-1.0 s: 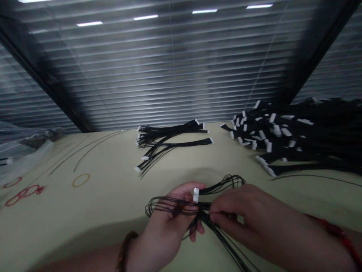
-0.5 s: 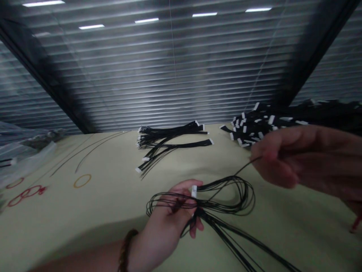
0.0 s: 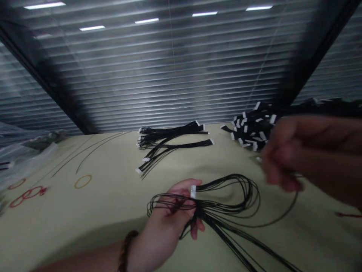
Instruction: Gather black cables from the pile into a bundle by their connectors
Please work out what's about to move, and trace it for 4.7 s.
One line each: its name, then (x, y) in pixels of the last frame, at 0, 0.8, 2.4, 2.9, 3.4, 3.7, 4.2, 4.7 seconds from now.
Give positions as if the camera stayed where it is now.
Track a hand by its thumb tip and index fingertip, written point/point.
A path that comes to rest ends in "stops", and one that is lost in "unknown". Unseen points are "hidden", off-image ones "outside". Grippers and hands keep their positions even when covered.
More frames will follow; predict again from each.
left hand: (202, 205)/(199, 186) (205, 211)/(205, 192) (204, 202)/(202, 186) (202, 208)/(201, 186) (204, 208)/(205, 192) (203, 208)/(201, 189) stops
right hand: (248, 174)/(248, 183) (224, 205)/(224, 218) unknown

